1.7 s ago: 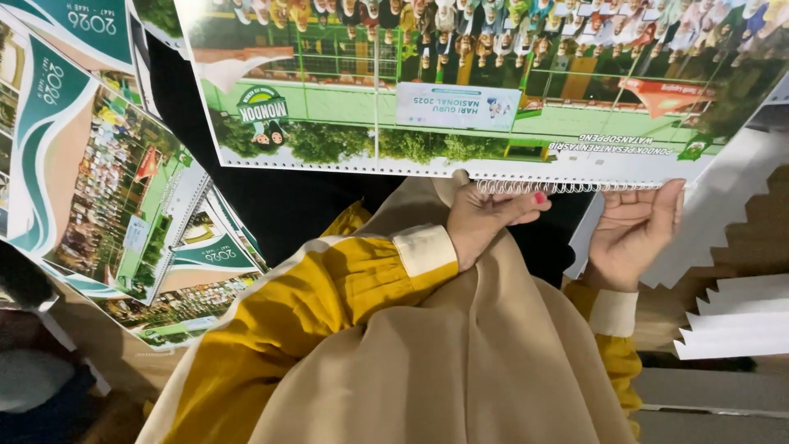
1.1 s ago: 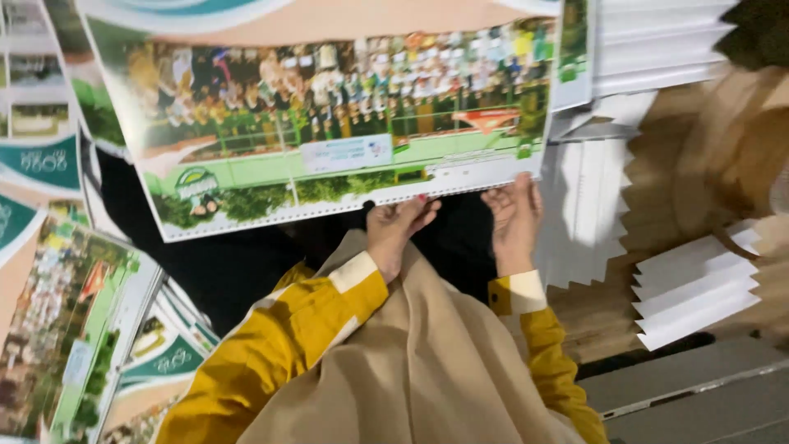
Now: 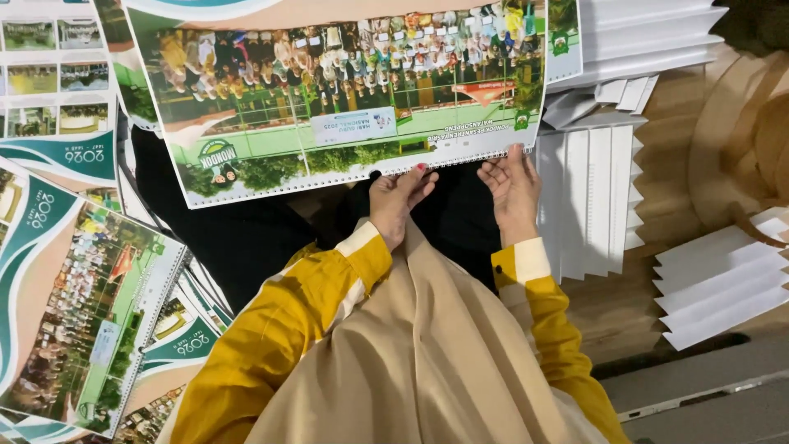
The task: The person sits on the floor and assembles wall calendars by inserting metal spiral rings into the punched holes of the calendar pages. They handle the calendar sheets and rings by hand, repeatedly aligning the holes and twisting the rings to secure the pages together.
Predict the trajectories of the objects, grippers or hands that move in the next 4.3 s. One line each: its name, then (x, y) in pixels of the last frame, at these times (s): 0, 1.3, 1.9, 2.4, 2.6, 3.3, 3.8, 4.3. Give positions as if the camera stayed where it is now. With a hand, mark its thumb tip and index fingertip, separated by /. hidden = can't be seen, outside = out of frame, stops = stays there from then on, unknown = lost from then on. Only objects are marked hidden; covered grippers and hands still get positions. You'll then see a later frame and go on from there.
white metal spiral binding: (466, 160) (457, 167) (464, 190) (514, 211) (514, 206) (511, 203) (543, 210) (505, 197)
left hand: (423, 164)/(425, 173) (422, 175)/(419, 180) (367, 183)/(376, 185) (370, 180)/(378, 185) (373, 179)/(378, 185) (373, 183)/(374, 181) (377, 189)/(377, 182) (449, 223)/(449, 193)
right hand: (517, 146)/(506, 152) (520, 151)/(513, 157) (531, 169)/(539, 154) (528, 168)/(533, 140) (516, 165)/(530, 139) (505, 154)/(541, 133) (587, 170)/(569, 155) (553, 177)/(542, 167)

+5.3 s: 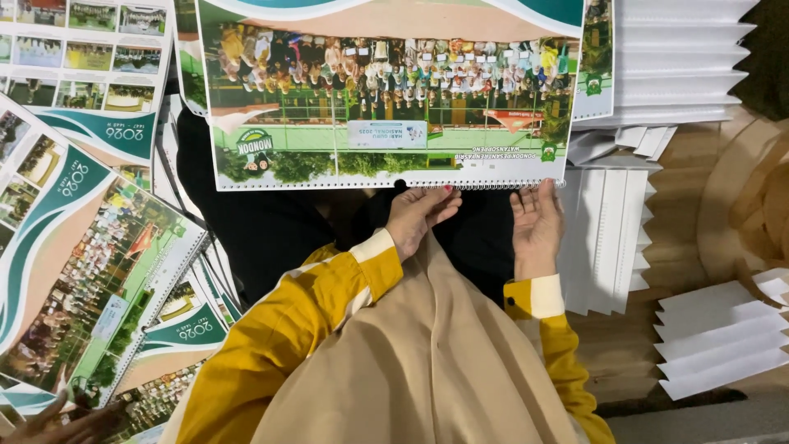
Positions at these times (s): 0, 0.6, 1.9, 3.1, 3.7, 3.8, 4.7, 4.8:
wall calendar with group photo cover: (390, 86) (393, 88) (390, 97) (403, 78) (390, 79) (391, 78) (390, 93) (392, 92)
white metal spiral binding: (496, 186) (494, 186) (482, 185) (490, 187) (480, 178) (479, 177) (479, 180) (483, 184)
left hand: (450, 186)/(448, 194) (448, 189)/(446, 196) (448, 194)/(445, 190) (447, 186)/(445, 191) (448, 177)/(440, 181) (448, 174)/(437, 178) (444, 172)/(424, 182) (449, 179)/(427, 186)
right hand: (549, 180)/(542, 185) (549, 178)/(543, 182) (548, 176)/(540, 181) (537, 181)/(543, 177) (536, 168)/(530, 176) (535, 166)/(529, 177) (535, 171)/(537, 174) (534, 172)/(536, 175)

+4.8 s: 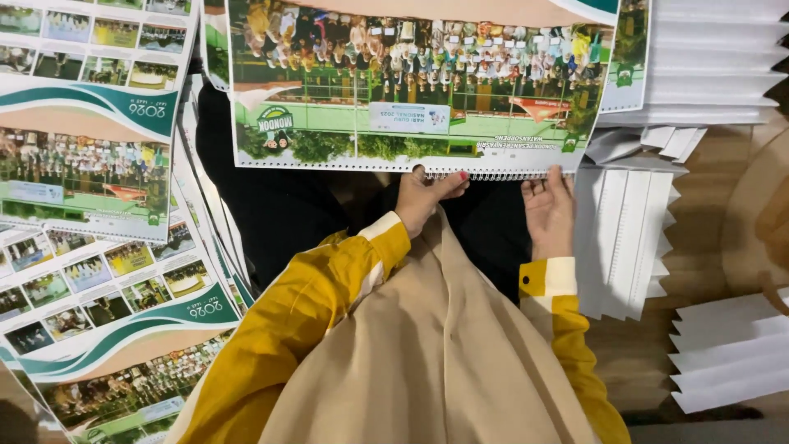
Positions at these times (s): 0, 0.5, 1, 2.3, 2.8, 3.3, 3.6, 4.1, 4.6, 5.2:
wall calendar with group photo cover: (417, 76) (415, 78) (417, 73) (427, 29) (427, 29) (427, 29) (427, 29) (427, 29) (427, 29) (421, 11)
white metal spiral binding: (503, 176) (495, 177) (504, 172) (534, 155) stops
white metal spiral binding: hidden hidden hidden hidden (364, 168) (413, 180) (417, 180) (372, 177) (339, 157) (343, 156)
left hand: (470, 168)/(446, 175) (463, 171)/(444, 185) (461, 165)/(433, 175) (467, 214)/(478, 189) (343, 169)/(348, 156) (393, 214)/(397, 245) (380, 195)/(386, 194) (339, 180)/(337, 168) (311, 153)/(312, 161) (290, 143)/(296, 156)
right hand: (555, 167)/(557, 170) (550, 169)/(536, 170) (518, 168)/(522, 175) (614, 202)/(606, 197) (401, 171)/(398, 155) (411, 179)/(404, 172) (401, 182)/(389, 177) (387, 172)/(376, 169) (367, 149)/(365, 164) (379, 147)/(380, 164)

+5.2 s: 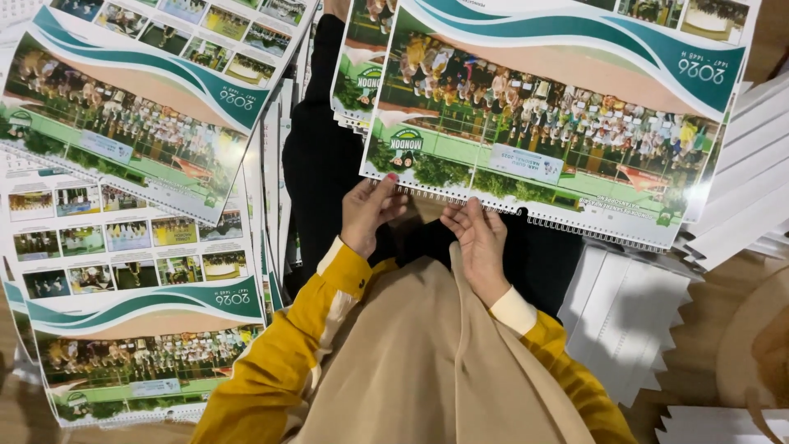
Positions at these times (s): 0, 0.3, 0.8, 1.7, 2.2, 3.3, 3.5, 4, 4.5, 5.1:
wall calendar with group photo cover: (552, 101) (548, 104) (550, 112) (554, 113) (558, 106) (550, 127) (548, 127) (558, 132) (565, 130) (574, 81)
white metal spiral binding: (438, 199) (435, 209) (435, 212) (440, 212) (438, 211) (438, 209) (440, 211) (440, 211) (441, 210) (383, 214)
left hand: (395, 176)/(393, 186) (378, 174)/(375, 176) (369, 187)/(370, 182) (403, 196)/(399, 205) (401, 198)/(397, 204) (405, 195)/(398, 196) (396, 195)/(393, 196) (393, 191)/(388, 195) (426, 203)/(410, 207) (416, 208)/(410, 217)
right hand: (474, 200)/(468, 214) (473, 207)/(465, 210) (479, 206)/(469, 219) (483, 211)/(471, 225) (479, 212)/(468, 225) (479, 212)/(480, 223) (480, 217)/(478, 222) (496, 217)/(494, 229) (482, 214)/(484, 229) (637, 295)/(618, 261)

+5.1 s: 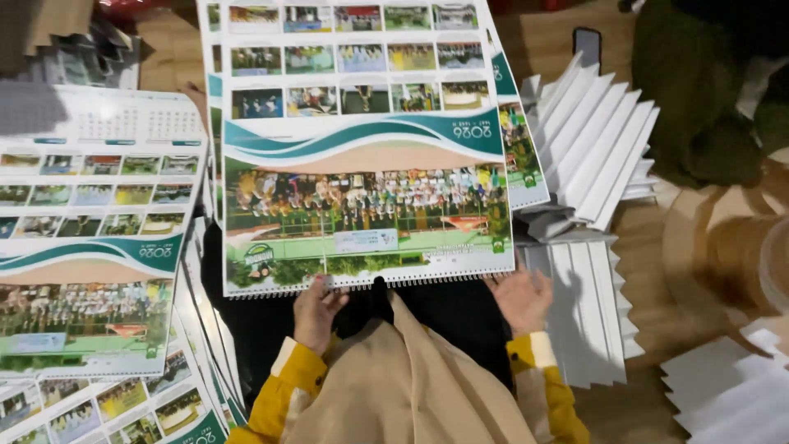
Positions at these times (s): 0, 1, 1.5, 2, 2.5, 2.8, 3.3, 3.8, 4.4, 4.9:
wall calendar with group photo cover: (364, 138) (182, 216) (157, 252) (124, 299) stops
set of punched calendar pages with group photo cover: (520, 142) (520, 142) (520, 142) (370, 102) (373, 103) (382, 108) (376, 125) (394, 158) (389, 156) (393, 136)
left hand: (322, 276)/(323, 285) (150, 347)/(113, 364) unknown
right hand: (538, 271)/(514, 249) (353, 341)/(355, 346) (378, 321)/(376, 312) (449, 229)/(432, 236) (409, 272)/(399, 273) (387, 287)/(387, 288) (401, 274)/(397, 274) (438, 257)/(430, 255) (436, 235)/(425, 236) (449, 231)/(431, 224)

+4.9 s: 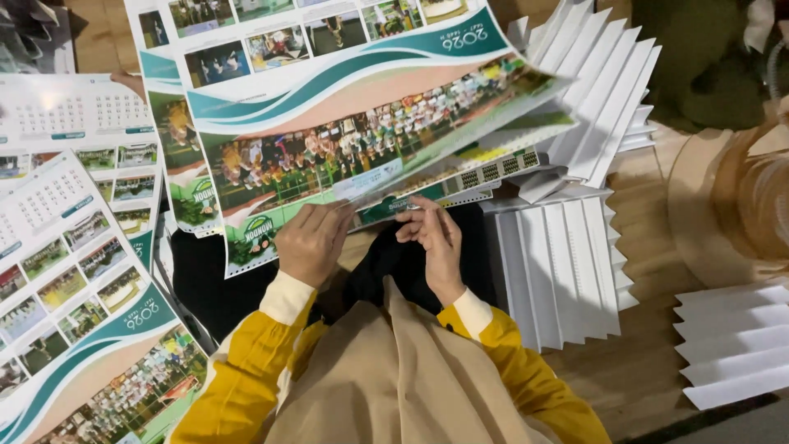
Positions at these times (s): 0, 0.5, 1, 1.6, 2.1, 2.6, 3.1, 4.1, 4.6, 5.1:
set of punched calendar pages with group photo cover: (357, 105) (364, 93) (319, 100) (219, 103) (287, 132) (240, 158) (305, 169) (220, 132) (310, 163) (168, 117)
left hand: (348, 214)/(347, 214) (359, 227)/(363, 208) (354, 222)/(359, 206) (278, 153)/(288, 147) (363, 215)/(361, 215) (312, 184)/(340, 162) (384, 229)/(375, 219) (242, 156)/(242, 139) (384, 219)/(377, 205) (168, 160)/(185, 145)
right hand: (430, 208)/(411, 201) (416, 204)/(417, 186) (417, 201)/(414, 200) (416, 193)/(414, 194) (418, 195)/(409, 198) (455, 213)/(450, 213) (441, 218)/(431, 213) (433, 226)/(440, 206) (447, 180)/(441, 181) (491, 206)/(465, 202)

